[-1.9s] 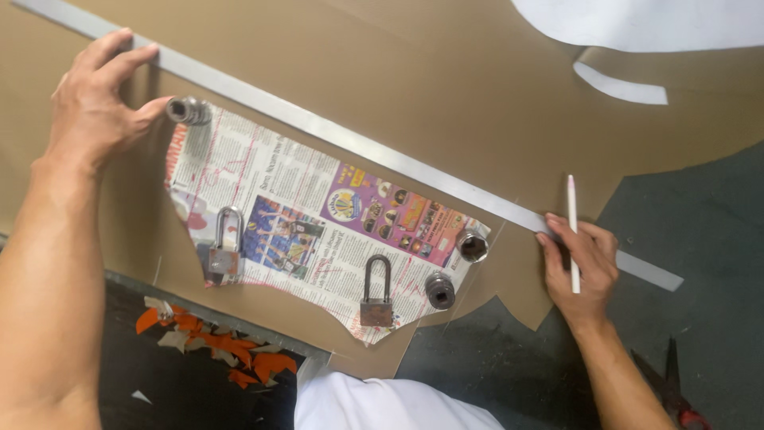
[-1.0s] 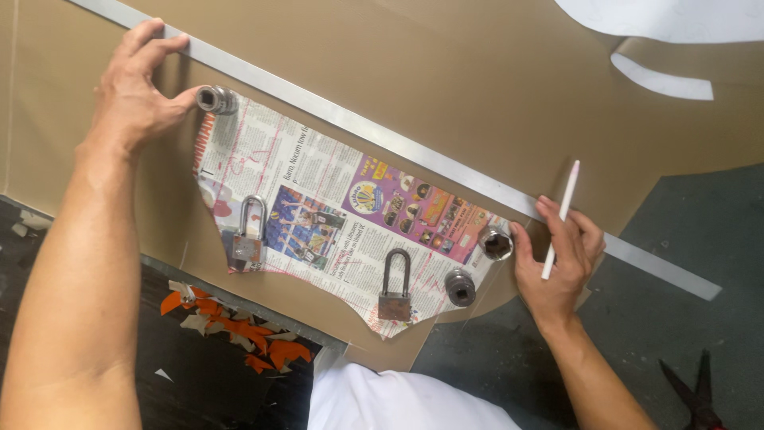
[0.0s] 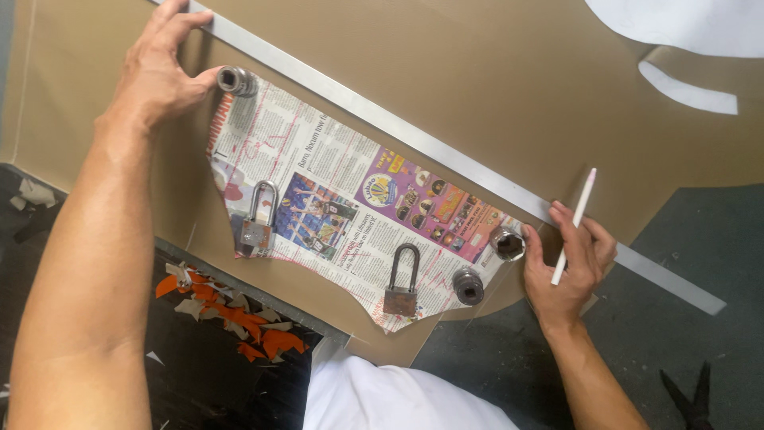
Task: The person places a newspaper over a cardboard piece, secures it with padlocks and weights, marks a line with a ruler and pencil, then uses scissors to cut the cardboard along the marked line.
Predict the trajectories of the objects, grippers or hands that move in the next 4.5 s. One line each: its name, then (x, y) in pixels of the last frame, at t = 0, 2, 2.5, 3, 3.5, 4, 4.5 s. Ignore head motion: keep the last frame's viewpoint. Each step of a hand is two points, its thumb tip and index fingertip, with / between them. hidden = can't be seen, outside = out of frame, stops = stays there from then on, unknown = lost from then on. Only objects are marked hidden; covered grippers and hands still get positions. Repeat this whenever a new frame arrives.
long metal ruler: (400, 129) (319, 100) (423, 103) (430, 120) (440, 144) stops
white pencil: (574, 226) hidden outside outside stops
scissors with red and black handles: (695, 410) (695, 410) (695, 410) (695, 410) outside outside outside
right hand: (526, 231)/(552, 212) (280, 114)/(270, 100) outside outside outside outside outside

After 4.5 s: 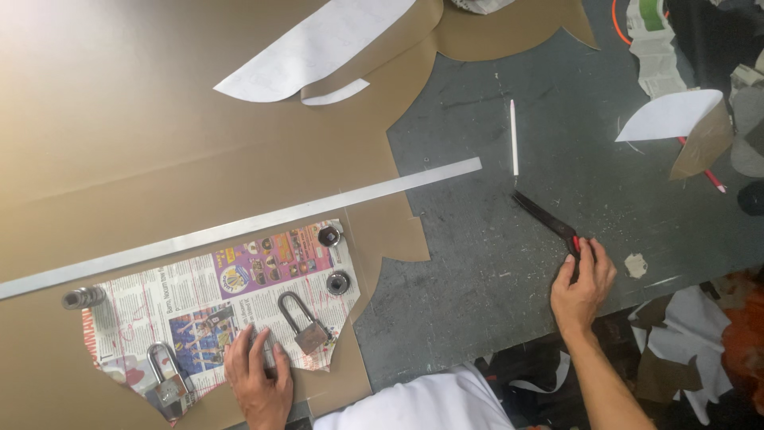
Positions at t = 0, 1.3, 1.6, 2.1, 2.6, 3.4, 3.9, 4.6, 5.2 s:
scissors with red and black handles: (561, 229) (534, 305) (497, 366) (341, 415) outside outside outside stops
left hand: (278, 348)/(264, 331) (316, 342)/(320, 306) (302, 364)/(303, 329) outside/(100, 412) outside/(99, 423) outside outside outside outside
right hand: (569, 260)/(581, 241) (532, 341)/(550, 310) (492, 403)/(514, 365) outside outside outside outside outside outside

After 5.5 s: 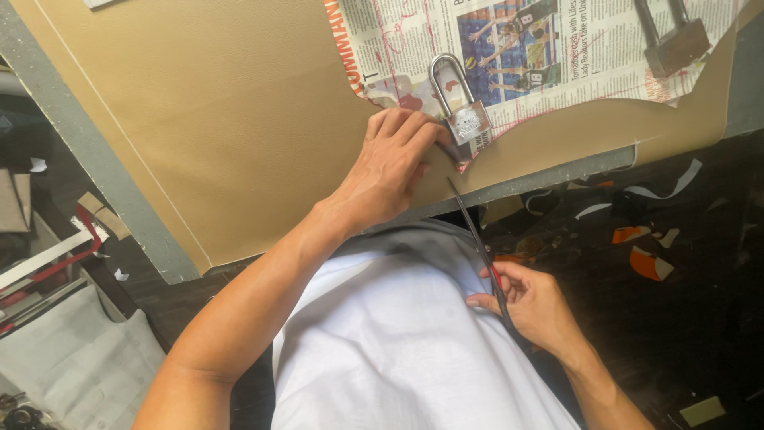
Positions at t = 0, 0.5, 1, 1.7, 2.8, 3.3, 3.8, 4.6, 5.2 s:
scissors with red and black handles: (482, 251) (482, 247) (485, 243) (482, 236) (480, 220) (478, 214) (470, 205) (454, 188) (448, 182)
left hand: (418, 170)/(445, 144) (420, 172)/(453, 155) (420, 178)/(449, 145) (408, 189)/(364, 97) (365, 196)/(341, 101) (362, 200)/(339, 104) stops
right hand: (471, 302)/(481, 278) (472, 302)/(483, 276) (474, 298)/(482, 275) (476, 291)/(486, 269) (482, 281)/(492, 254) (484, 275)/(493, 247) (478, 265)/(488, 236) (467, 250)/(476, 220) (458, 239)/(468, 210)

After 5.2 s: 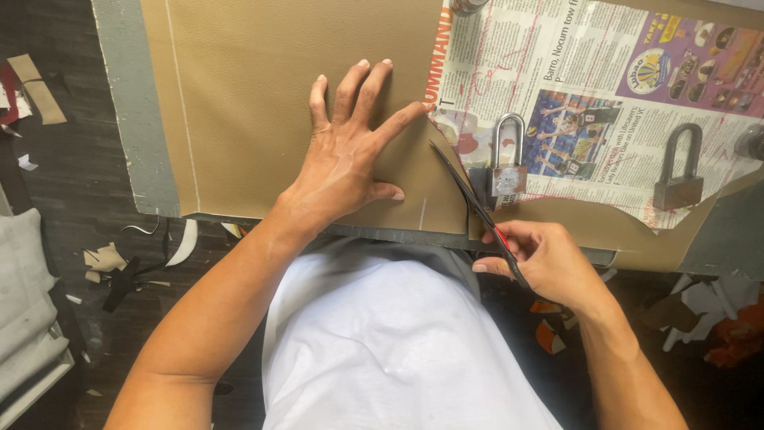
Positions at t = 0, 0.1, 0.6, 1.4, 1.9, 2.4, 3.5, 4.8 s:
scissors with red and black handles: (481, 213) (480, 211) (477, 203) (477, 195) (461, 183) (488, 257) (397, 258) (378, 249)
left hand: (398, 202)/(425, 106) (397, 202)/(424, 106) (398, 202)/(425, 107) (398, 200)/(426, 106) (389, 193)/(420, 96) (389, 195)/(428, 125) (481, 193)/(534, 174) (464, 183)/(526, 163)
right hand: (474, 269)/(485, 244) (475, 269)/(486, 244) (475, 263)/(487, 238) (471, 249)/(485, 226) (452, 246)/(475, 226) (455, 297)/(465, 279) (353, 286)/(363, 267) (327, 250)/(347, 249)

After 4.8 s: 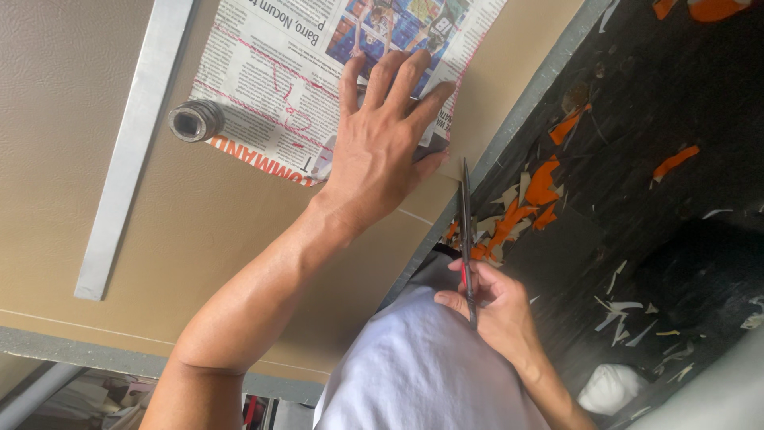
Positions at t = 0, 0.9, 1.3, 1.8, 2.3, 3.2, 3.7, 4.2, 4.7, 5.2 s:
scissors with red and black handles: (466, 245) (456, 245) (456, 239) (450, 228) (445, 214) (441, 193) (442, 180) (439, 165) (442, 152) (442, 142)
left hand: (439, 160)/(449, 83) (436, 162)/(450, 86) (437, 165)/(451, 87) (436, 166)/(450, 88) (434, 164)/(451, 83) (439, 150)/(454, 79) (417, 144)/(455, 75) (409, 144)/(457, 71) (411, 145)/(459, 57) (437, 123)/(453, 52)
right hand: (437, 302)/(450, 270) (425, 301)/(439, 280) (424, 295)/(439, 277) (415, 285)/(427, 265) (410, 272)/(420, 252) (405, 248)/(412, 230) (403, 234)/(409, 219) (400, 217)/(406, 205) (400, 201)/(402, 191) (401, 186)/(399, 179)

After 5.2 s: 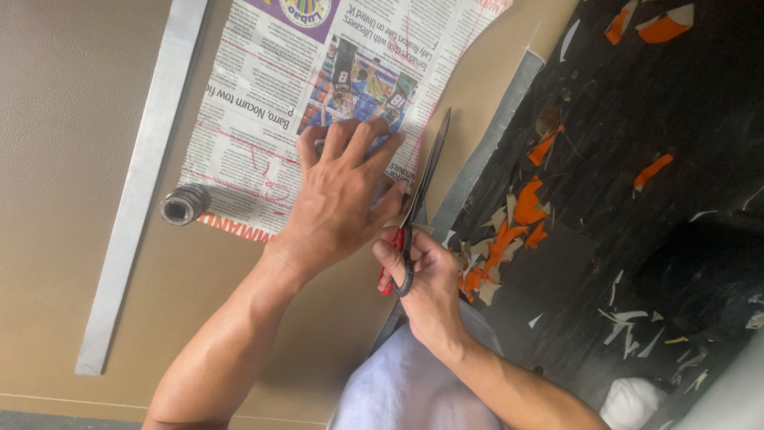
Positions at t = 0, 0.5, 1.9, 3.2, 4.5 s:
scissors with red and black handles: (414, 207) (415, 194) (408, 167) (413, 150) (413, 128)
left hand: (399, 191)/(401, 135) (397, 180)/(400, 134) outside (458, 24)/outside (449, 13)/(493, 12)
right hand: (379, 248)/(382, 243) (379, 235)/(380, 232) (370, 212)/(374, 214) (377, 179)/(375, 188) (381, 136)/(374, 163)

